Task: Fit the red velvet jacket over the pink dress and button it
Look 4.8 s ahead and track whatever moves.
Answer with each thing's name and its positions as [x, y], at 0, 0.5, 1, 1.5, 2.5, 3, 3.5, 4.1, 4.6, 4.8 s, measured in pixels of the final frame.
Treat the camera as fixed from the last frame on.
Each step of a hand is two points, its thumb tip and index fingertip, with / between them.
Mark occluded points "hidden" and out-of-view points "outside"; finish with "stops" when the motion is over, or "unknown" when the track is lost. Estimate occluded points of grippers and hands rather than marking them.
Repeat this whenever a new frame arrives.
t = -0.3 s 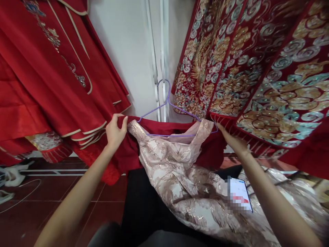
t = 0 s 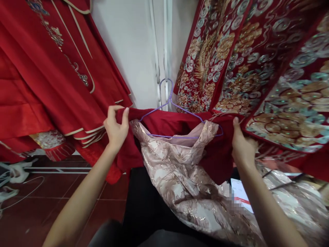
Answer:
red velvet jacket: [172, 125] [173, 126] [172, 139] [172, 141] stops
left hand: [129, 112]/[125, 110] [161, 131]/[159, 133] [163, 140]/[163, 137] [168, 140]/[165, 139] [171, 142]/[172, 141] [172, 139]/[174, 139] [171, 154]/[174, 148] [156, 158]/[151, 152] [154, 154]/[150, 150] [153, 154]/[151, 150]

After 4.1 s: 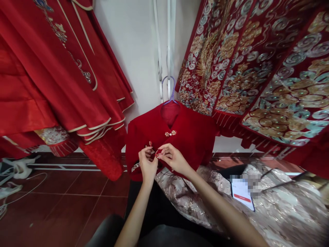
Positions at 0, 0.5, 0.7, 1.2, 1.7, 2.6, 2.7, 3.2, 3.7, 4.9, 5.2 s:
left hand: [156, 154]/[151, 149] [154, 151]/[150, 147] [153, 151]/[151, 146] [152, 149]/[152, 147] [156, 168]/[157, 165] [161, 170]/[159, 167] [160, 170]/[159, 168] [147, 167]/[147, 163] [160, 171]/[162, 166] [155, 148]/[155, 147] [154, 148]/[155, 147]
right hand: [159, 156]/[160, 150] [157, 147]/[156, 143] [158, 148]/[156, 143] [156, 146]/[154, 142] [172, 158]/[169, 157] [162, 167]/[161, 165] [162, 167]/[161, 165] [173, 155]/[171, 153] [170, 165]/[168, 164] [175, 175]/[176, 174] [171, 176]/[173, 175]

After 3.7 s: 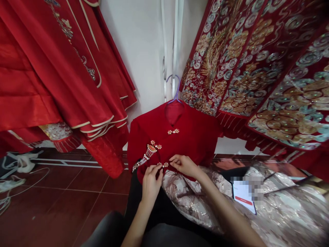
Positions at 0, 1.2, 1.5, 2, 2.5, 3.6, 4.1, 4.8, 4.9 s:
pink brocade dress: [190, 197] [190, 197] [190, 197] [190, 197] [190, 197] [187, 177] [187, 174] [190, 178] [188, 179]
red velvet jacket: [173, 141] [173, 142] [173, 142] [174, 142] [176, 143] [177, 117] [178, 117] [137, 155] [137, 155]
left hand: [162, 170]/[164, 165] [157, 147]/[158, 146] [157, 147]/[158, 146] [173, 136]/[174, 134] [178, 133]/[178, 135] [148, 124]/[151, 123] [150, 132]/[142, 124] [145, 119]/[147, 120] [143, 120]/[145, 121]
right hand: [172, 165]/[170, 163] [177, 175]/[179, 174] [173, 176]/[175, 175] [183, 184]/[182, 180] [186, 176]/[182, 169] unknown

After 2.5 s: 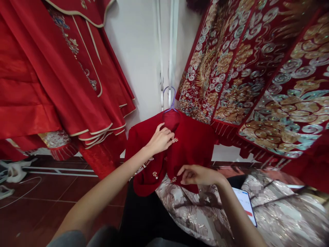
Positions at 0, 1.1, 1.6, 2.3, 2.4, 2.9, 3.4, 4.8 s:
pink brocade dress: [188, 206] [181, 185] [182, 182] [184, 186] [183, 187] [185, 194] [189, 200] [181, 191]
red velvet jacket: [171, 151] [172, 126] [174, 126] [134, 163] stops
left hand: [174, 141]/[174, 143] [146, 132]/[148, 132] [147, 140]/[140, 132] [143, 127]/[144, 128] [140, 128]/[143, 128] [140, 145]/[140, 146] [151, 131]/[153, 134] unknown

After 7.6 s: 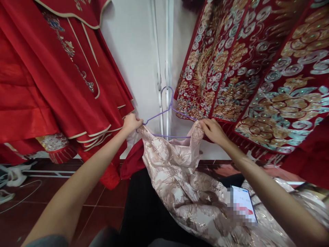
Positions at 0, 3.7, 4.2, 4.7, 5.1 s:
pink brocade dress: [182, 185] [176, 189] stops
red velvet jacket: [133, 161] hidden [129, 160] [168, 131] [168, 129]

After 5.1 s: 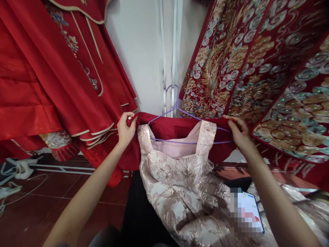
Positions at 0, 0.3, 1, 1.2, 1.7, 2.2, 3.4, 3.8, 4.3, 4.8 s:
red velvet jacket: [174, 129] [175, 130] [169, 134] [173, 138] [173, 145] [172, 146] [173, 142] [173, 146] stops
left hand: [136, 117]/[135, 117] [144, 134]/[141, 134] [166, 145]/[163, 141] [170, 147]/[169, 144] [171, 148]/[171, 146] [173, 147]/[173, 145] [172, 149]/[177, 150] [161, 155]/[161, 154] [150, 155]/[147, 150] [154, 155]/[152, 150]
right hand: [232, 124]/[222, 124] [226, 146]/[227, 137] [192, 157]/[195, 146] [187, 155]/[185, 145] [179, 147]/[176, 145] [177, 143]/[177, 142] [192, 164]/[194, 161] [165, 173]/[165, 163] [160, 157]/[160, 153] [156, 152]/[155, 147]

